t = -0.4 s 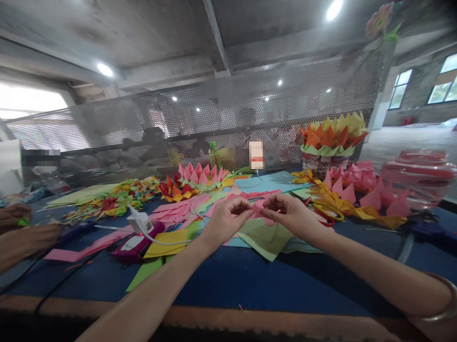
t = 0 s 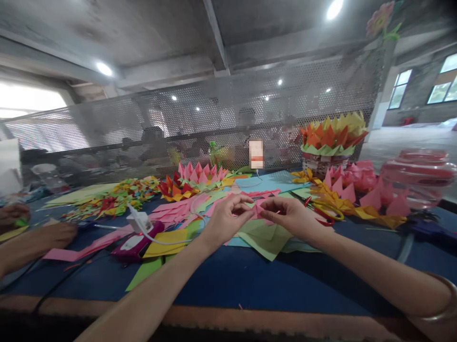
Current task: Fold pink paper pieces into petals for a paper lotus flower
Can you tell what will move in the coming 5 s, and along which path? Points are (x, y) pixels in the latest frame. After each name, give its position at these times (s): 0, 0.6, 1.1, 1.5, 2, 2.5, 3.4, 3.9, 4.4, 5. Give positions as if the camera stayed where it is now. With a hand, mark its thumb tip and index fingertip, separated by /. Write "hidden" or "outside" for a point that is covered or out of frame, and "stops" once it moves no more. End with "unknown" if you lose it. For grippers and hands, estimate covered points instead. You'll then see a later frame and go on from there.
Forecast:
pink folded paper petal: (258, 208) (259, 208) (258, 211) (257, 217) (257, 220) (257, 221) (259, 214) stops
left hand: (254, 212)/(254, 203) (259, 217)/(258, 212) (258, 217)/(257, 221) (259, 223)/(259, 227) (262, 227)/(262, 230) (261, 227)/(261, 231) (260, 218)/(258, 228) (257, 217)/(256, 224) (256, 215)/(254, 224) (261, 218)/(259, 216)
right hand: (262, 212)/(260, 215) (263, 211)/(262, 215) (262, 212)/(261, 217) (261, 214)/(262, 222) (261, 216)/(264, 224) (260, 216)/(262, 223) (265, 211)/(265, 216) (265, 208)/(265, 213) (266, 207)/(265, 212) (264, 211)/(263, 218)

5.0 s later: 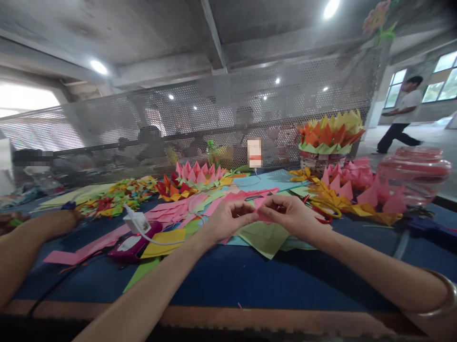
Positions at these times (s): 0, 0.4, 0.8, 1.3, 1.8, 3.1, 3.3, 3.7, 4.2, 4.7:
left hand: (259, 217)/(258, 214) (256, 213)/(254, 215) (254, 211)/(253, 212) (253, 208)/(251, 209) (249, 205)/(247, 207) (253, 211)/(252, 213) (258, 216)/(256, 217) (259, 219)/(255, 223) (259, 217)/(259, 217) (258, 216)/(259, 213)
right hand: (263, 210)/(262, 216) (259, 212)/(258, 217) (260, 214)/(273, 222) (260, 214)/(269, 220) (263, 208)/(267, 216) (262, 207)/(261, 213) (261, 211)/(266, 219) (259, 210)/(267, 218) (259, 213)/(264, 222) (261, 211)/(262, 212)

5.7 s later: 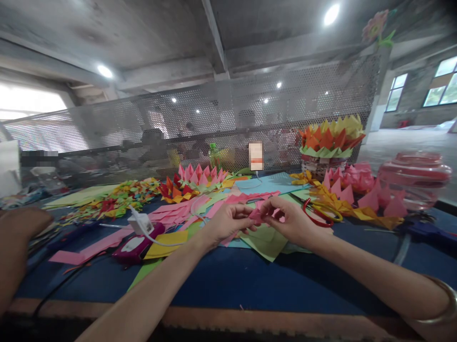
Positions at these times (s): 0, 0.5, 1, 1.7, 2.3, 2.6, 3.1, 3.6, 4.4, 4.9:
left hand: (259, 221)/(262, 216) (257, 221)/(260, 217) (254, 217)/(259, 215) (257, 218)/(256, 216) (254, 218)/(259, 215) (255, 218)/(261, 216) (254, 213)/(259, 216) (259, 214)/(259, 216) (262, 220)/(260, 220) (262, 221)/(260, 215)
right hand: (265, 216)/(262, 216) (263, 216)/(253, 213) (264, 217)/(252, 215) (262, 215)/(253, 212) (264, 217)/(254, 216) (265, 217)/(253, 217) (263, 218)/(252, 217) (259, 215)/(262, 222) (259, 216)/(264, 224) (261, 217)/(266, 222)

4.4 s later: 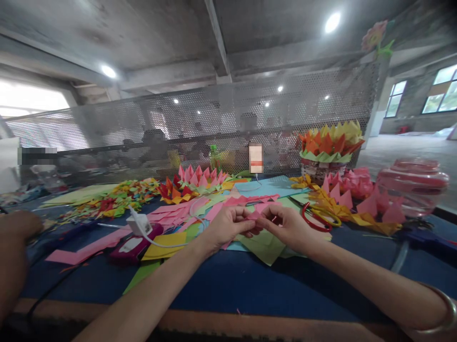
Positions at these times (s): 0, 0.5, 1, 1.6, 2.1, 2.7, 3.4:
pink folded paper petal: (254, 218) (256, 218) (254, 223) (253, 220) (258, 223) (257, 222) (259, 229)
left hand: (261, 223)/(259, 223) (261, 225)/(259, 218) (259, 226)/(255, 227) (257, 221)/(253, 224) (260, 226)/(257, 226) (258, 223)/(254, 221) (243, 201)/(247, 197)
right hand: (258, 219)/(263, 227) (260, 220)/(265, 226) (258, 225)/(259, 230) (257, 222)/(261, 227) (258, 228)/(270, 233) (260, 222)/(268, 227) (274, 225)/(269, 231)

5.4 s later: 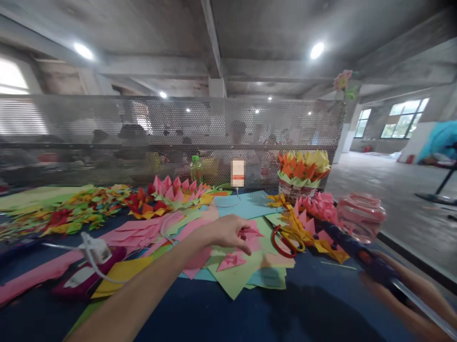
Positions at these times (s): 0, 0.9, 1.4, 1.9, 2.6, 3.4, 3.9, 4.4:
blue hot glue gun: (368, 260) (287, 236) (290, 239) (290, 240) (288, 243) (285, 238) (286, 236) (286, 233)
left hand: (252, 255)/(242, 242) (253, 243)/(241, 239) (252, 241)/(243, 241) (251, 242)/(241, 239) (253, 239)/(247, 239) (254, 238)/(245, 240) (252, 235)/(243, 237) (251, 234)/(242, 235)
right hand: (367, 279)/(357, 252) (296, 248)/(287, 231) (299, 254)/(291, 233) (300, 254)/(293, 234) (302, 261)/(291, 236) (299, 254)/(293, 257) (301, 251)/(294, 254) (300, 249)/(294, 250)

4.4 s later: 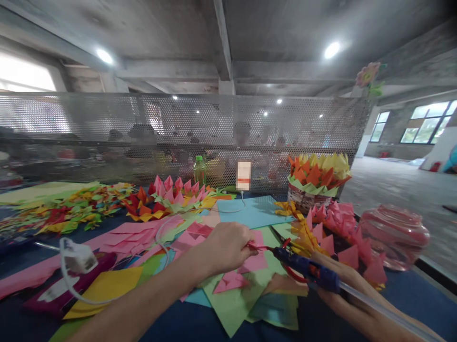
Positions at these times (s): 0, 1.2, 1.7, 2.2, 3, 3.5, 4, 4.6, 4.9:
pink folded paper petal: (231, 281) (231, 281) (231, 281) (231, 281) (224, 308) (262, 236) (258, 244) (258, 247) (257, 247)
pink folded paper petal: (255, 246) (254, 243) (250, 239) (246, 237) (237, 229) (242, 237) (245, 243) (247, 247) (247, 247)
blue hot glue gun: (308, 268) hidden hidden (434, 332) stops
left hand: (256, 251)/(246, 251) (255, 251)/(242, 250) (254, 250)/(237, 247) (248, 249)/(235, 248) (238, 242)/(229, 242) (242, 248)/(235, 250) (249, 260)/(242, 262) (254, 263)/(244, 263) (254, 261)/(242, 264)

